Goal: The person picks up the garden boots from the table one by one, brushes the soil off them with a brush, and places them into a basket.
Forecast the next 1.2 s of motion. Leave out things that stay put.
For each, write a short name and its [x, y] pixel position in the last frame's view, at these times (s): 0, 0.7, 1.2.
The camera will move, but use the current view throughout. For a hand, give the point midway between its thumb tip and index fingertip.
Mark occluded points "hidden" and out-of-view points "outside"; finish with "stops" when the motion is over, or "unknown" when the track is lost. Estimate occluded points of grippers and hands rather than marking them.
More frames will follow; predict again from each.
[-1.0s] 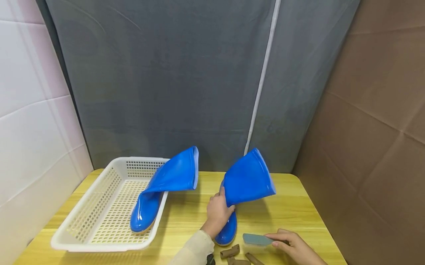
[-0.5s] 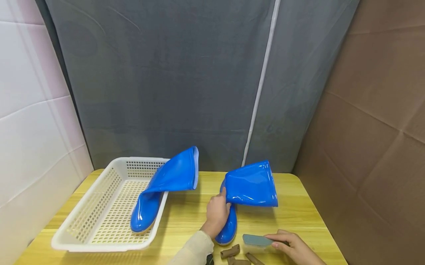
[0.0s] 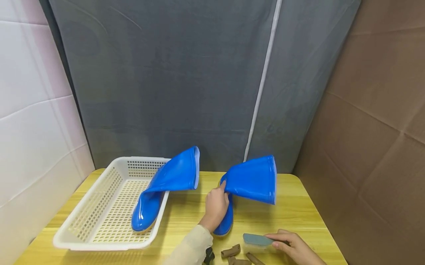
blue rubber garden boot: [236, 187] [233, 166] [217, 143]
left hand: [217, 185] [213, 167] [196, 145]

